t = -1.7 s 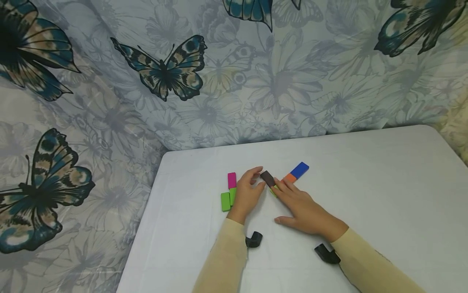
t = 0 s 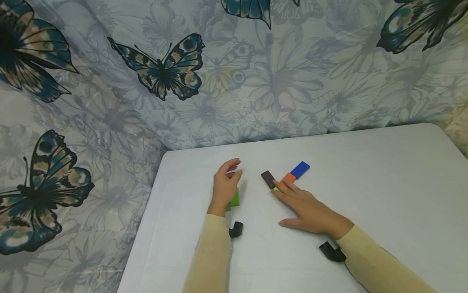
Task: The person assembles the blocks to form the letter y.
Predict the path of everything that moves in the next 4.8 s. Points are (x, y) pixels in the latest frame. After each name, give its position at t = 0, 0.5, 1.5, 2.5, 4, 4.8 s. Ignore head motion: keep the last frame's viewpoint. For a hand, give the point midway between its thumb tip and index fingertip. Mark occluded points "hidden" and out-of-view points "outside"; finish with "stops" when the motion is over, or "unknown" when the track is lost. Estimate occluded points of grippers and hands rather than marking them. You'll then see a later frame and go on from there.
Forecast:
pink block: (231, 175) (231, 175) (233, 178) (253, 166) (258, 166) (260, 166)
left hand: (247, 165) (234, 169) (238, 179) (259, 166) (262, 166) (264, 165)

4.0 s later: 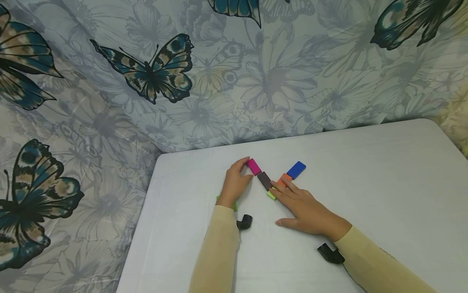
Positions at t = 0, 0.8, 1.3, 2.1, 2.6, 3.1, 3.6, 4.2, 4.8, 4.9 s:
green block: (235, 207) (235, 207) (235, 207) (227, 205) (237, 207) (243, 207) (250, 208) (253, 210) (258, 208) (259, 207)
left hand: (257, 166) (259, 166) (256, 166) (242, 200) (252, 202) (260, 198) (262, 202) (264, 206) (268, 205) (269, 204)
right hand: (279, 207) (279, 207) (280, 207) (288, 196) (295, 191) unknown

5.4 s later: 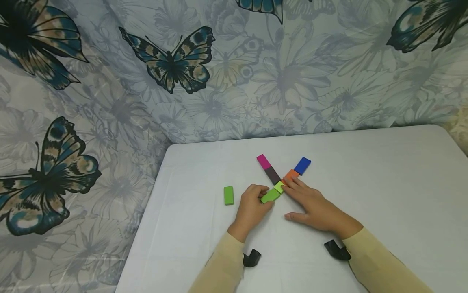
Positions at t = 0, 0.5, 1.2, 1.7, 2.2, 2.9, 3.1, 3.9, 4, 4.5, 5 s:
green block: (229, 195) (229, 195) (229, 195) (229, 195) (229, 195) (229, 195) (230, 196) (231, 192) (231, 192) (238, 190) (246, 199)
left hand: (278, 196) (279, 196) (276, 187) (248, 172) (225, 167) (228, 176) (233, 180) (239, 191) (239, 191) (246, 189) (255, 199)

